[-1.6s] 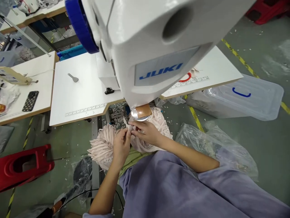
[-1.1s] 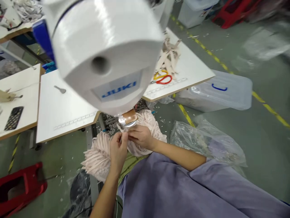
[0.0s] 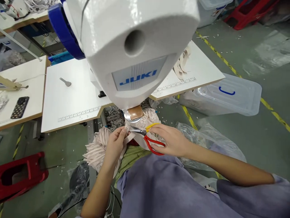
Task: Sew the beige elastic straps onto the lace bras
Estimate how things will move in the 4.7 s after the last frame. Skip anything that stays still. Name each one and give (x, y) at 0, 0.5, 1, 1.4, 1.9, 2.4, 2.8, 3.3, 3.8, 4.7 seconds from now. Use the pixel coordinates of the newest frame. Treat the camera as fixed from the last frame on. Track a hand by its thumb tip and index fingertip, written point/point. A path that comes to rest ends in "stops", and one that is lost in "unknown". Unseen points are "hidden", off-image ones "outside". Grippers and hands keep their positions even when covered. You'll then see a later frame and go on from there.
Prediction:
scissors with red and yellow handles: (147, 136) (144, 141) (140, 136) (159, 119) (170, 66) stops
beige lace bra: (138, 139) (139, 142) (138, 140) (146, 134) (150, 130) (157, 131) (151, 113) (150, 113) (148, 113) (142, 122)
beige elastic strap: (129, 137) (129, 138) (129, 138) (128, 130) (133, 126) (148, 108) hidden hidden hidden hidden
left hand: (154, 127)/(159, 129) (153, 127)/(155, 134) (154, 127)/(156, 132) (152, 128)/(153, 125) (163, 128)/(163, 129) (168, 119)/(169, 129) (162, 118)/(162, 112) (159, 116)/(159, 111) (157, 117)/(156, 113) (154, 118)/(155, 117)
right hand: (180, 144)/(175, 133) (180, 143)/(176, 133) (174, 139)/(170, 131) (187, 120)/(185, 115) (182, 111)/(180, 109) (175, 111)/(175, 113) (165, 96)/(165, 96) (163, 95)/(160, 93) (161, 94)/(160, 93) (166, 99)/(164, 97)

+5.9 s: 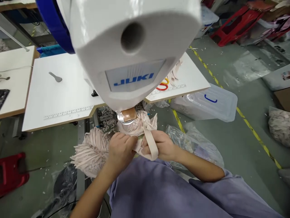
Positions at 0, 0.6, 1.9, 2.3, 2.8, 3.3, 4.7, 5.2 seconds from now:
beige lace bra: (143, 142) (147, 142) (133, 130) (151, 130) (142, 135) (142, 144) (143, 129) (144, 127)
beige elastic strap: (151, 142) (152, 141) (157, 122) hidden hidden hidden hidden hidden
beige elastic strap: hidden hidden hidden hidden (163, 50) (139, 122) hidden hidden
left hand: (164, 140)/(164, 138) (162, 143)/(165, 141) (127, 133)/(129, 138) (182, 136)/(178, 141) (161, 130)/(157, 139) (162, 135)/(157, 145) (158, 118)/(161, 114) (158, 116)/(160, 113)
right hand: (170, 150)/(171, 151) (176, 151)/(174, 152) (191, 133)/(190, 131) (175, 104)/(174, 102) (191, 63)/(190, 65) (169, 136)/(165, 137) (156, 97)/(157, 98) (156, 96)/(161, 97)

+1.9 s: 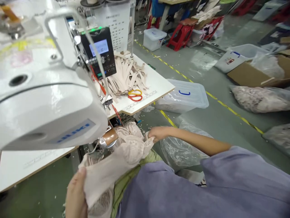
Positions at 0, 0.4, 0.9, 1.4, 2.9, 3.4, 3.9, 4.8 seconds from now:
beige lace bra: (122, 159) (139, 154) (129, 163) (128, 176) (127, 159) (126, 157) (126, 156) (126, 147)
beige elastic strap: hidden hidden (132, 79) (121, 152) hidden hidden hidden hidden
left hand: (115, 166)/(119, 170) (169, 151)/(168, 156) (147, 151)/(146, 162) (148, 158)/(146, 169) (138, 143)/(142, 137) (138, 140)/(141, 135) (136, 140)/(139, 134) (135, 143)/(137, 138)
right hand: (181, 141)/(179, 139) (154, 121)/(154, 119) (158, 84)/(158, 85) (151, 158)/(149, 160) (134, 122)/(135, 122) (134, 121)/(138, 121) (134, 121)/(137, 121) (133, 121)/(136, 120)

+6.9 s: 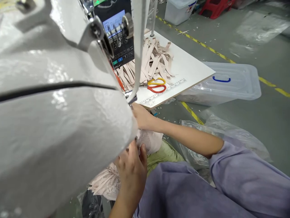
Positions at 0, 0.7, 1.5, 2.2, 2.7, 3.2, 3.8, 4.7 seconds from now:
beige lace bra: (149, 142) (143, 138) (140, 137) (136, 147) (149, 164) (147, 168) (146, 164) (139, 159)
beige elastic strap: hidden hidden hidden (113, 137) (84, 162) (77, 190) (133, 166) hidden
left hand: (168, 144)/(160, 131) (161, 147)/(147, 135) (159, 142)/(144, 139) (150, 146)/(149, 145) (75, 161)/(75, 167) (78, 169)/(84, 171) (167, 164)/(168, 170) unknown
right hand: (153, 117)/(152, 116) (153, 116)/(153, 114) (166, 141)/(166, 129) (179, 144)/(176, 147) (192, 156)/(190, 157) (199, 133)/(199, 133) (167, 161)/(165, 160) (166, 144)/(167, 145)

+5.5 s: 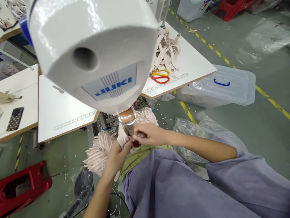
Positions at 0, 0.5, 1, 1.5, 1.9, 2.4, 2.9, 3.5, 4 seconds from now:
beige lace bra: (125, 134) (120, 133) (125, 135) (127, 131) (129, 128) (132, 126) (130, 125) (115, 124) (120, 118)
beige elastic strap: (135, 137) (131, 136) (141, 135) (142, 131) (145, 127) (147, 123) (145, 122) (132, 110) (135, 108)
left hand: (160, 139)/(159, 142) (157, 133)/(155, 130) (163, 140)/(163, 137) (162, 136)/(162, 134) (164, 133)/(165, 133) (166, 132)/(166, 138) (166, 126)/(166, 131) (156, 150)/(144, 125) (156, 133)/(154, 119)
right hand: (165, 136)/(165, 134) (160, 134)/(157, 134) (166, 137)/(166, 139) (167, 136)/(165, 136) (172, 131)/(170, 127) (170, 132)/(169, 131) (169, 128)/(168, 130) (162, 118)/(161, 118) (160, 113)/(161, 115)

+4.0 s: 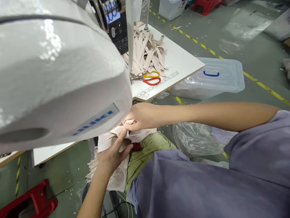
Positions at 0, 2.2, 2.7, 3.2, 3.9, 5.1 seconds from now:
scissors with red and yellow handles: (148, 78) (148, 78) (148, 78) (148, 78) (148, 78) (142, 80)
beige lace bra: (114, 137) (136, 131) (130, 130) (122, 133) (134, 144) (139, 139)
beige elastic strap: (129, 124) hidden hidden hidden (128, 143) (131, 146)
left hand: (155, 144)/(151, 130) (156, 136)/(147, 124) (158, 136)/(148, 123) (159, 138)/(135, 127) (164, 141)/(167, 151) (157, 140)/(159, 149)
right hand: (156, 125)/(157, 127) (147, 107)/(139, 102) (150, 105)/(147, 99) (158, 112)/(156, 111) (165, 139)/(165, 141) (179, 76)/(176, 73)

